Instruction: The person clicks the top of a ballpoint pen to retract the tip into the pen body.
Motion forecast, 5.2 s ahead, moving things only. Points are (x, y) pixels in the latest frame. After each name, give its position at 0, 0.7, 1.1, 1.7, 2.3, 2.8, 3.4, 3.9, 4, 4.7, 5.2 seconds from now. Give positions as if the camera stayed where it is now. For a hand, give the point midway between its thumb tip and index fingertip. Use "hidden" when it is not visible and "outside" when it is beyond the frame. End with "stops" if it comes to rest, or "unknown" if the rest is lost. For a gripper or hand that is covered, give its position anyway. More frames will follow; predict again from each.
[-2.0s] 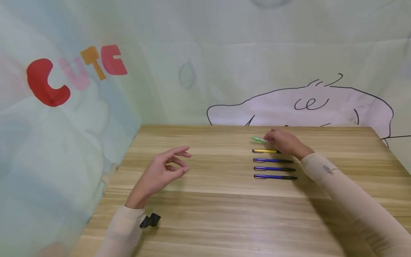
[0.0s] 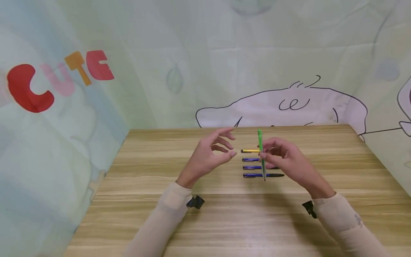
green and clear pen: (262, 155) (254, 155) (251, 155) (251, 154) (249, 154) (251, 154) (252, 154) (253, 153) (253, 153) (259, 141) (257, 142)
left hand: (228, 141) (241, 145) (244, 146) (246, 145) (244, 146) (245, 145) (246, 146) (247, 146) (247, 145) (193, 152) (176, 158)
right hand: (252, 153) (244, 151) (242, 150) (242, 148) (240, 147) (241, 148) (242, 148) (242, 148) (243, 148) (249, 141) (246, 142)

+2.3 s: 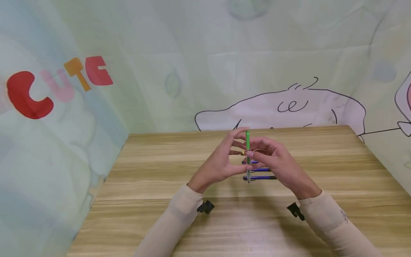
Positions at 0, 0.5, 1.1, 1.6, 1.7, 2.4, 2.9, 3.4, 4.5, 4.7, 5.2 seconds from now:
green and clear pen: (248, 156) (250, 156) (251, 156) (251, 155) (252, 156) (258, 143) (256, 144) stops
yellow and black pen: (245, 153) (245, 153) (245, 153) (245, 153) (245, 153) (245, 153) (245, 153) (245, 153) (245, 153) (245, 153) (259, 152)
left hand: (242, 148) (244, 147) (245, 148) (245, 148) (245, 148) (192, 156) (175, 161) (173, 161) (180, 157) (182, 156) (185, 156)
right hand: (239, 150) (240, 151) (241, 150) (241, 151) (241, 151) (248, 143) (246, 144) (244, 145) (248, 149) stops

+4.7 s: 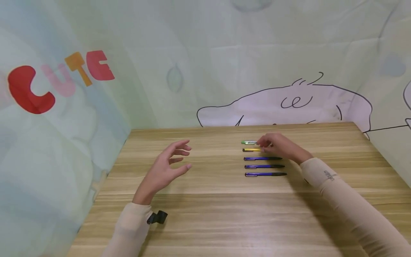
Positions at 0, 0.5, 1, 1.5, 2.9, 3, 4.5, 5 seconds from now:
yellow and black pen: (260, 150) (260, 150) (261, 150) (261, 149) (260, 145) (261, 146) (254, 157) (251, 158)
right hand: (251, 147) (250, 149) (251, 150) (251, 149) (249, 145) (249, 145) (243, 156) (240, 156)

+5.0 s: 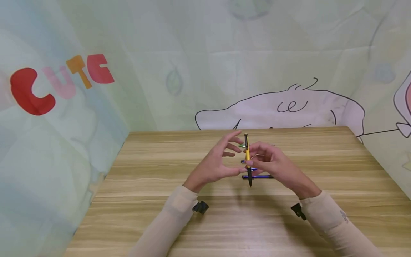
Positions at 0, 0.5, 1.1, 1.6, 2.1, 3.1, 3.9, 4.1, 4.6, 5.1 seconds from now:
yellow and black pen: (248, 160) (246, 160) (245, 159) (246, 159) (246, 159) (249, 158) (251, 158) (254, 156) (256, 152) (258, 155)
left hand: (235, 150) (239, 150) (240, 151) (241, 150) (240, 150) (239, 149) (224, 152) (213, 154) (184, 158) (170, 162)
right hand: (238, 158) (235, 158) (235, 157) (236, 156) (236, 155) (237, 155) (240, 158) (242, 155) (247, 153) (247, 153)

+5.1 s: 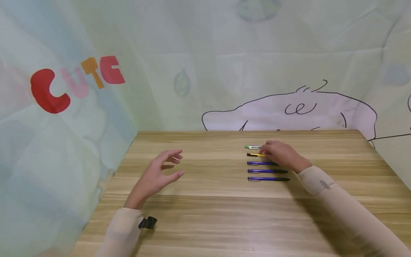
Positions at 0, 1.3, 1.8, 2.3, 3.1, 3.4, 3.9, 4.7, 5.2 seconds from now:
blue and black pen: (266, 163) (268, 158) (269, 160) (265, 159) (262, 155) (265, 155) (270, 153) (263, 157) (267, 157)
left hand: (177, 161) (217, 150) (233, 146) (245, 148) (250, 149) (251, 149) (250, 149) (242, 149) (216, 153)
right hand: (253, 155) (256, 160) (252, 162) (249, 160) (247, 158) (247, 158) (247, 158) (246, 160) (253, 160)

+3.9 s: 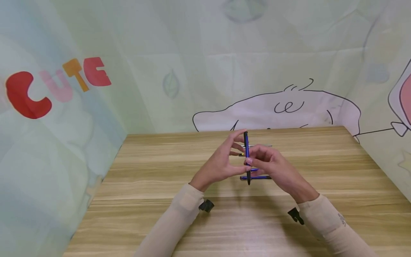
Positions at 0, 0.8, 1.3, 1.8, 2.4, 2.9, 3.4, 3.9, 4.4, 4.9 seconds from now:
blue and black pen: (255, 170) (255, 170) (255, 170) (255, 170) (255, 170) (257, 170) (258, 169) (254, 165) (248, 164) (242, 161)
left hand: (241, 149) (233, 149) (207, 154) (180, 159) (165, 163) (178, 160) (193, 156) (210, 152) (229, 151) (236, 152)
right hand: (238, 158) (237, 160) (244, 160) (249, 160) (248, 163) (248, 171) (250, 168) (246, 167) (240, 162) (235, 159)

